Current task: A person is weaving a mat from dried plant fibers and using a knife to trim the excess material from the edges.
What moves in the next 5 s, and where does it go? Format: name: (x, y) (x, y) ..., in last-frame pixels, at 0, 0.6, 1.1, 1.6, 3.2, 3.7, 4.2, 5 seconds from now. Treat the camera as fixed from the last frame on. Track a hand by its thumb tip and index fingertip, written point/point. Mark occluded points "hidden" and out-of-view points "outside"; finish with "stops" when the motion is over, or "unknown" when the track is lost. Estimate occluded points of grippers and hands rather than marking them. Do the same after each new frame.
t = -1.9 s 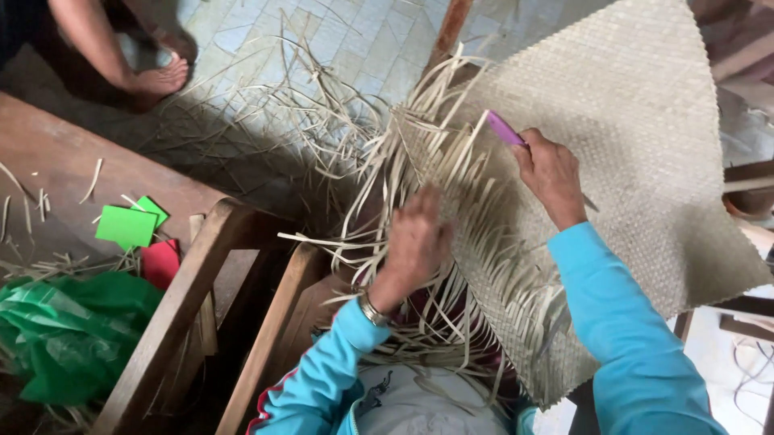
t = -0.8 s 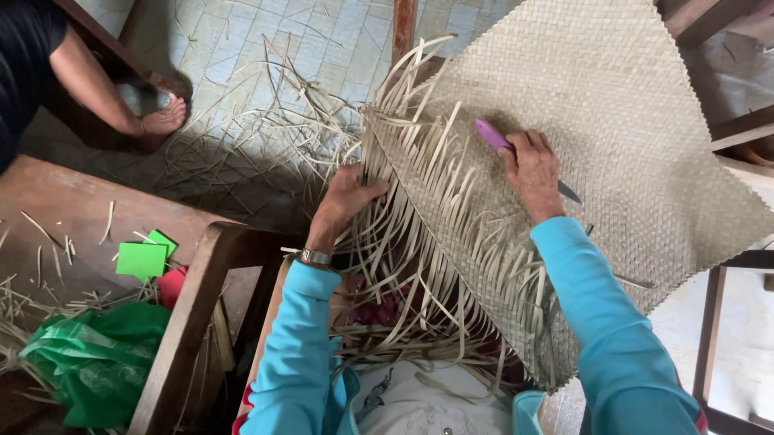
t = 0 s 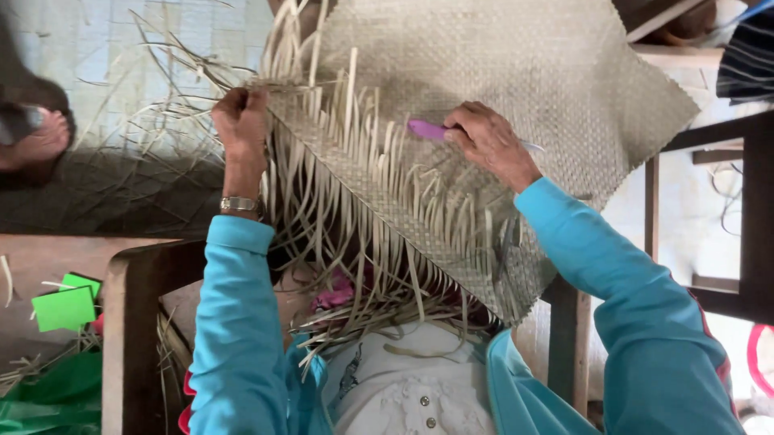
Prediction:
woven straw mat: (478, 109) (461, 121) (473, 108) (474, 119) (510, 147) (499, 145) (487, 142) (477, 142)
purple-handled knife: (472, 137) (468, 144) (471, 132) (475, 119) stops
thin metal weaving tool: (505, 248) (505, 248) (505, 248) (473, 242) hidden hidden (635, 192) (511, 284)
left hand: (260, 92)/(262, 103) (372, 225)/(350, 226) (368, 196)/(355, 184) (352, 186)/(336, 170) (398, 214)/(388, 204) (369, 194)/(358, 173) (399, 284)/(386, 275) (386, 288)/(390, 299)
right hand: (444, 126)/(455, 132) (444, 144)/(454, 136) (466, 160)/(466, 151) (484, 229)/(485, 232) unknown

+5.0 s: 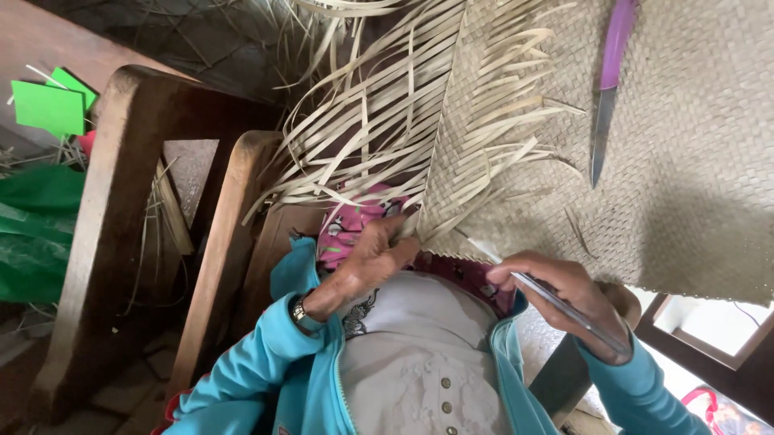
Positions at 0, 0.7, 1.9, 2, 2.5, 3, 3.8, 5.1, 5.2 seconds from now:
woven straw mat: (605, 127) (598, 127) (590, 130) (589, 130) (583, 128) (579, 126) (589, 126) (603, 121) (601, 120)
thin metal weaving tool: (547, 294) (483, 312) (521, 285) (538, 269) (555, 229) (546, 213) (544, 204) stops
left hand: (415, 246)/(416, 261) (422, 247)/(414, 254) (437, 249)/(433, 255) (435, 249)/(430, 254) (433, 243)/(429, 256) (428, 238)/(431, 247) (432, 238)/(431, 249) stops
right hand: (513, 280)/(492, 270) (481, 291)/(450, 281) (484, 278)/(471, 262) (503, 254)/(493, 246) (512, 224)/(486, 218) (510, 215)/(480, 211) (488, 210)/(495, 209) (511, 217)/(480, 214) (508, 216)/(479, 212)

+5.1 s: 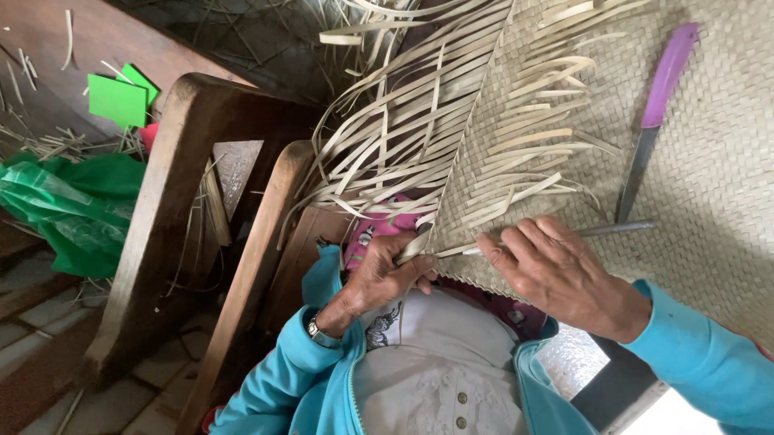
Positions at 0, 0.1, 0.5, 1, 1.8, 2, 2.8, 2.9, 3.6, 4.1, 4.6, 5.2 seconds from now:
woven straw mat: (629, 163) (627, 161) (624, 165) (614, 171) (611, 170) (610, 170) (614, 172) (615, 171) (613, 173) (606, 175) (593, 172) (625, 136)
thin metal weaving tool: (553, 238) (552, 237) (530, 231) (518, 229) (523, 231) (529, 232) (535, 235) (535, 235) (538, 239) (563, 235) (546, 298) (466, 297)
left hand: (433, 258)/(432, 267) (433, 258)/(431, 266) (432, 260)/(431, 267) (391, 281)/(417, 273) (412, 270)/(415, 273) (409, 270)/(412, 276) (412, 267)/(411, 276) (413, 266)/(412, 276) (421, 261)/(419, 263) (419, 256)/(411, 265) (407, 258)/(394, 247) (413, 268)/(420, 267)
right hand: (515, 249)/(482, 241) (512, 248)/(482, 238) (501, 250)/(466, 241) (496, 244)/(465, 239) (497, 245)/(467, 239) (499, 247)/(467, 239) (506, 249)/(471, 240) (507, 247)/(469, 237) (501, 248)/(479, 229) (544, 234)/(510, 221) (507, 281)/(508, 264) (433, 280)/(424, 262)

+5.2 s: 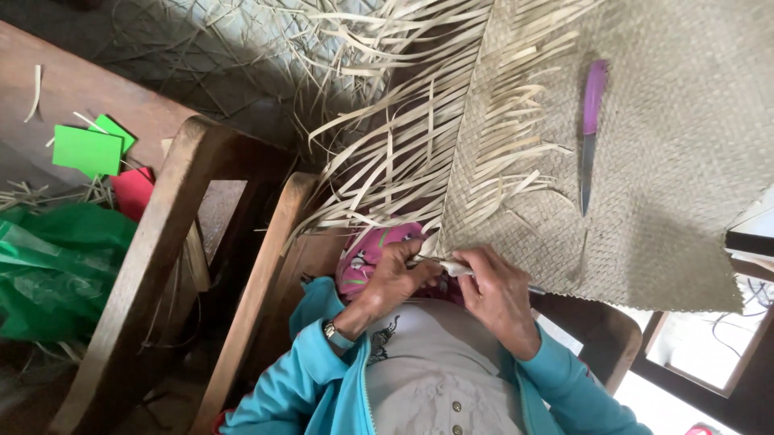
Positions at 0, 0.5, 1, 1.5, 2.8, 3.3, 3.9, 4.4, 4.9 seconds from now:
woven straw mat: (593, 133) (576, 127) (576, 123) (579, 121) (583, 127) (587, 128) (592, 140) stops
thin metal weaving tool: (493, 278) (481, 263) (529, 234) (504, 296) (554, 232) (538, 212) (533, 212) stops
left hand: (439, 264)/(446, 262) (436, 254)/(435, 261) (434, 248)/(425, 262) (440, 250)/(448, 248) (450, 243)/(449, 248) (450, 243)/(453, 247) (417, 261)/(432, 246) (476, 278)/(469, 268) (450, 259)/(450, 257)
right hand: (461, 269)/(452, 255) (457, 258)/(454, 250) (509, 224)/(508, 215) (477, 284)/(470, 293) (515, 239)/(494, 236) (506, 223)/(495, 230) (500, 227)/(487, 232) (500, 229)/(488, 232) (495, 232)/(486, 231)

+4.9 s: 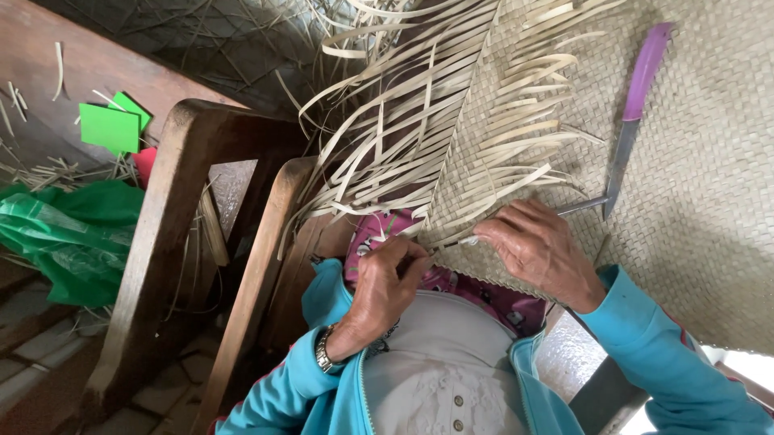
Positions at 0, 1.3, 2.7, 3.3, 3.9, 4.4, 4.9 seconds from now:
woven straw mat: (617, 145) (618, 155) (615, 163) (617, 160) (666, 88) (668, 126) (679, 136)
thin metal weaving tool: (528, 222) (546, 225) (563, 224) (561, 255) (485, 290) (470, 286) (473, 277)
left hand: (427, 260)/(428, 258) (427, 252)/(424, 255) (428, 250)/(429, 251) (439, 249)/(430, 244) (427, 257)/(425, 246) (428, 261)/(422, 255) (429, 276)/(435, 263)
right hand: (483, 236)/(476, 233) (509, 243)/(476, 233) (525, 235)/(493, 221) (517, 253)/(513, 244) (453, 266)/(447, 238) (441, 265)/(440, 262) (447, 263)/(450, 258)

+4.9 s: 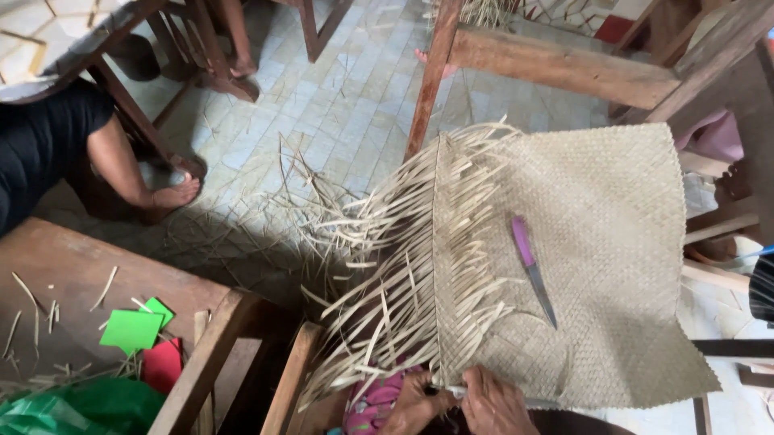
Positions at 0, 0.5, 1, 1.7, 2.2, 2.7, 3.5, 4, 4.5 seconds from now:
woven straw mat: (550, 266) (535, 259) (533, 261) (530, 269) (526, 271) (528, 278) (521, 280) (523, 284) (526, 285)
thin metal weaving tool: (493, 399) (524, 365) (538, 391) (536, 371) (533, 369) (528, 349) (496, 330) (498, 335) (499, 336)
left hand: (464, 398)/(464, 386) (467, 390)/(461, 383) (440, 375)/(444, 381) (452, 375)/(451, 379) (445, 376)/(443, 390) (450, 387)/(448, 379) (447, 371)/(450, 367) (459, 379)/(465, 382) (449, 385)/(449, 388)
right hand: (469, 395)/(471, 389) (498, 362)/(499, 351) (499, 387)/(500, 386) (504, 373)/(493, 372) (502, 376)/(490, 376) (494, 356)/(484, 359) (477, 350)/(469, 358) (475, 353)/(472, 358) (473, 359)/(472, 359)

